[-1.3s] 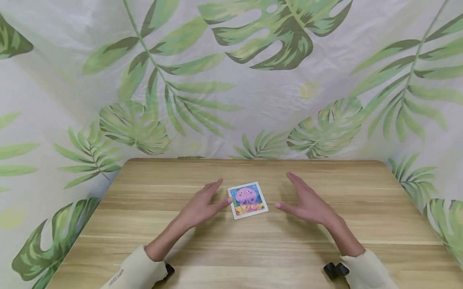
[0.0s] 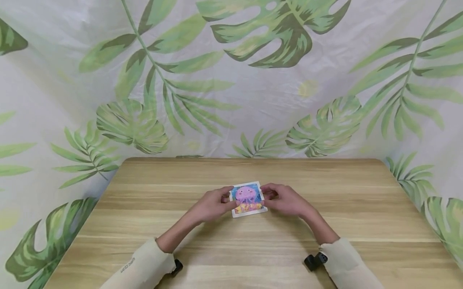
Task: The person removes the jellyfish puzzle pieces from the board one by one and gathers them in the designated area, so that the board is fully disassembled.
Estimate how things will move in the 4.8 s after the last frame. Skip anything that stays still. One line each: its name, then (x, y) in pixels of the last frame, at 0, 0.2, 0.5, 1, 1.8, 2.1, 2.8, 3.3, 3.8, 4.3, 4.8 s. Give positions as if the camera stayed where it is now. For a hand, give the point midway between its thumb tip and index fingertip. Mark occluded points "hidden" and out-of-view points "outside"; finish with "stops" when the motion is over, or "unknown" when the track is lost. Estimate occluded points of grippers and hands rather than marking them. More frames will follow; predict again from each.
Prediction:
left hand: (228, 194) (230, 195) (233, 196) (236, 198) (235, 202) (231, 206) (231, 214) (232, 216) unknown
right hand: (252, 195) (254, 197) (257, 200) (259, 204) (260, 201) (254, 197) (241, 191) (238, 193) stops

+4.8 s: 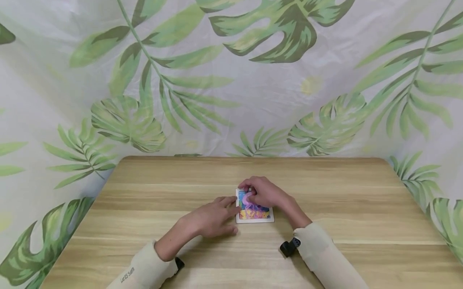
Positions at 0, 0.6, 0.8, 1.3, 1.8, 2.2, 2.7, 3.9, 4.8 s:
light blue and pink corner puzzle piece: (244, 196) (244, 196) (243, 196) (243, 196) (243, 195) (247, 195) (263, 195) (301, 200) (288, 194)
right hand: (235, 192) (235, 194) (236, 194) (235, 193) (236, 191) (239, 190) (253, 189) (291, 194) (280, 189)

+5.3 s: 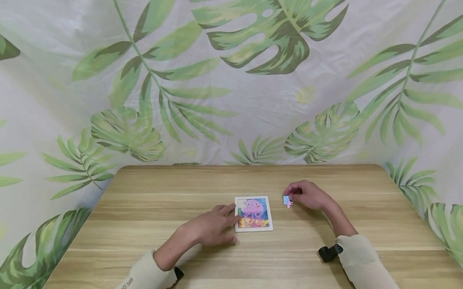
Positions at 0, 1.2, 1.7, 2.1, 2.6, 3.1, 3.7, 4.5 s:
right hand: (277, 196) (273, 195) (259, 197) (250, 199) (244, 200) stops

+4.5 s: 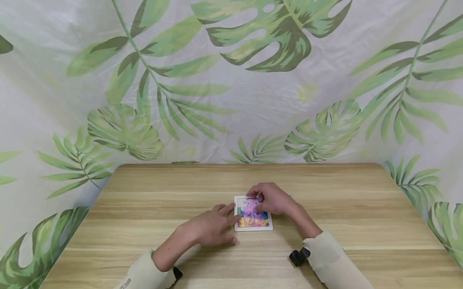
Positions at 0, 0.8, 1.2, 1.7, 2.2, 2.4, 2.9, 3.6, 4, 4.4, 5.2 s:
pink jellyfish face puzzle piece: (252, 204) (251, 204) (251, 203) (253, 200) (270, 198) (276, 197) (289, 200) (300, 201) stops
right hand: (243, 202) (242, 202) (242, 201) (247, 196) (262, 194) (268, 193) (280, 194) (290, 197) (290, 197) (290, 197) (287, 195)

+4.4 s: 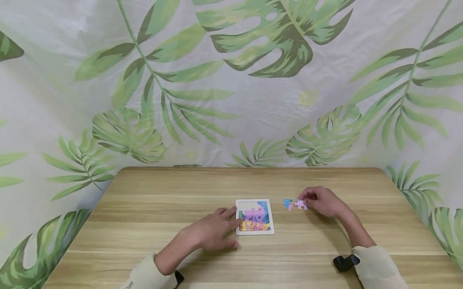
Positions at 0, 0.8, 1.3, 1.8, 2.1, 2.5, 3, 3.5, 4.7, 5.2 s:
right hand: (292, 201) (288, 198) (270, 197) (258, 201) (255, 204) (253, 206) stops

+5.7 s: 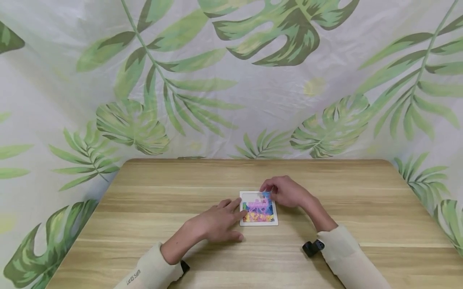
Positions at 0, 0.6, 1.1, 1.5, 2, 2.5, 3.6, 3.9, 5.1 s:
darker blue and pink corner puzzle piece: (266, 197) (269, 197) (287, 195) (303, 196) (317, 198) (323, 200) (319, 197) stops
right hand: (257, 193) (262, 193) (278, 191) (291, 191) (305, 193) (311, 194) (307, 192) (306, 191) (252, 201)

